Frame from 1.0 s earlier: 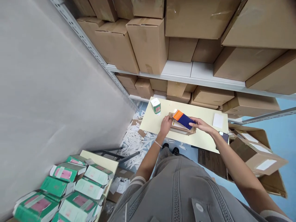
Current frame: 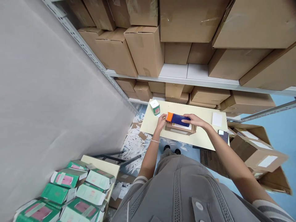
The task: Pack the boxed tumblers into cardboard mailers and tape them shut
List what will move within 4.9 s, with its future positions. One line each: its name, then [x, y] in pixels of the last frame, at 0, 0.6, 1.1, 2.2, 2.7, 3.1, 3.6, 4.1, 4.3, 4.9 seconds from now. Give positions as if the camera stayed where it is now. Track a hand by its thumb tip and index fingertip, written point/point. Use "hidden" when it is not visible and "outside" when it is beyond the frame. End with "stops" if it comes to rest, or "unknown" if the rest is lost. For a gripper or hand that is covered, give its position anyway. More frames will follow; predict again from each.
small brown cardboard mailer box: [179, 128] [180, 128] [180, 129] [181, 128] [181, 127] [181, 127] [185, 127] [185, 126] [184, 126] [183, 129]
orange and blue tape dispenser: [178, 120] [178, 120] [179, 120] [183, 121] [183, 121] [182, 119] [189, 114] [190, 115] [189, 116] [186, 123]
left hand: [169, 118]/[168, 118] [167, 120]/[166, 119] [170, 117]/[167, 119] [172, 119]/[171, 119] [172, 118]/[172, 118] [169, 119]/[166, 110] [173, 120]/[174, 114] [175, 122]/[176, 119] [174, 122]/[175, 116] [172, 123]/[177, 121]
right hand: [181, 121]/[181, 121] [181, 121]/[182, 121] [184, 126]/[183, 124] [189, 127]/[186, 126] [187, 127]/[186, 125] [187, 124]/[185, 122] [194, 119]/[193, 116] [195, 119]/[194, 117] [196, 119]/[191, 118] [188, 118]/[187, 121]

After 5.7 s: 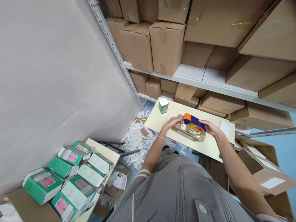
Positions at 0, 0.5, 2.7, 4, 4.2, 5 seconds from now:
small brown cardboard mailer box: [189, 131] [189, 131] [195, 136] [190, 129] [191, 130] [190, 127]
orange and blue tape dispenser: [195, 125] [192, 123] [191, 126] [187, 120] [188, 121] [215, 132]
left hand: [183, 117]/[184, 122] [181, 119]/[179, 121] [184, 128]/[183, 128] [179, 123]/[179, 119] [180, 123]/[181, 121] [178, 120]/[178, 117]
right hand: [198, 121]/[195, 122] [194, 119]/[193, 122] [190, 123]/[194, 127] [186, 117]/[190, 122] [187, 118]/[191, 123] [217, 130]/[221, 136]

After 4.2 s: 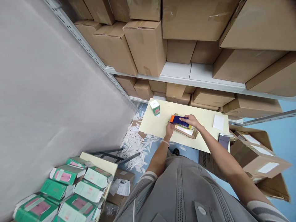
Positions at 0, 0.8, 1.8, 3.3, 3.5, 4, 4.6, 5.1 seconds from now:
small brown cardboard mailer box: [185, 129] [184, 126] [187, 127] [186, 124] stops
orange and blue tape dispenser: [180, 121] [208, 130] [217, 137] [213, 134] [214, 135] [217, 137] [215, 139] [211, 133]
left hand: [174, 123]/[174, 121] [171, 121]/[171, 118] [174, 124]/[173, 116] [202, 140]/[198, 127] [201, 137]/[199, 127] unknown
right hand: [179, 119]/[184, 123] [210, 127]/[215, 132] [221, 137]/[224, 141] [215, 134]/[220, 138] [217, 136]/[221, 139] [221, 139]/[224, 142] [215, 139]/[221, 142] [208, 131]/[213, 135]

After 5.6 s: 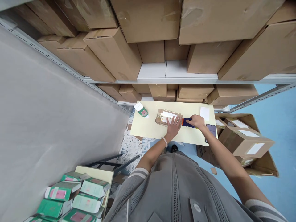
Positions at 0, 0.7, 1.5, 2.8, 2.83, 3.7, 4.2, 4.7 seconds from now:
orange and blue tape dispenser: [189, 123] [184, 121] [190, 124] [192, 127] [192, 127] [192, 124] [193, 128] [195, 130]
left hand: [180, 128]/[181, 119] [178, 128]/[179, 117] [181, 128]/[180, 118] [172, 120]/[168, 112] [170, 120]/[165, 112] [159, 120]/[157, 114] [159, 120]/[158, 114] [153, 113]/[154, 113]
right hand: [187, 121]/[191, 122] [182, 117]/[186, 118] [189, 122]/[193, 124] [193, 131]/[194, 131] [193, 131]/[194, 131] [192, 128]/[194, 130] [192, 132]/[194, 130] [178, 115]/[176, 118]

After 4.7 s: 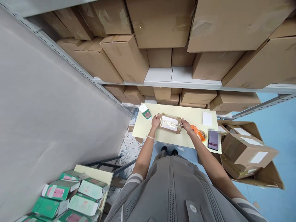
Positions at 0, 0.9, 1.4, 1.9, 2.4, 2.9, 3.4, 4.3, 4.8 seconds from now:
small brown cardboard mailer box: [170, 123] [171, 122] [171, 133] [170, 131] [171, 129] [171, 129] [160, 130] outside outside
left hand: [157, 115]/[157, 115] [155, 120]/[160, 123] [156, 129]/[161, 130] [166, 128]/[158, 123] [158, 128]/[157, 123] [161, 137]/[161, 121] [151, 142]/[145, 124] outside outside
right hand: [182, 118]/[180, 121] [185, 131]/[184, 127] [186, 134]/[185, 138] [182, 127]/[186, 124] [185, 132]/[182, 124] [185, 136]/[183, 122] [177, 132]/[170, 119] [117, 201]/[102, 207] outside

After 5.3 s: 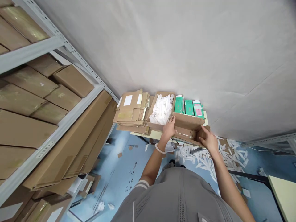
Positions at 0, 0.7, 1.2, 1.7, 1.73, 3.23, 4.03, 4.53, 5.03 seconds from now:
small brown cardboard mailer box: [189, 129] [187, 128] [186, 128] [186, 128] [186, 127] [187, 128] [187, 129] [193, 130] [278, 180]
handful of white paper strips: hidden hidden hidden [163, 111] [163, 111] hidden [183, 131] [189, 132] [266, 174]
left hand: [176, 132]/[175, 116] [178, 127]/[174, 117] [168, 114]/[164, 105] [166, 113]/[165, 112] [166, 113]/[165, 112] unknown
right hand: [200, 137]/[201, 126] [202, 135]/[203, 123] [203, 135]/[202, 123] [204, 134]/[202, 122] [204, 134]/[202, 122] [203, 134]/[202, 122] [204, 135]/[202, 123] [213, 142]/[213, 128] outside

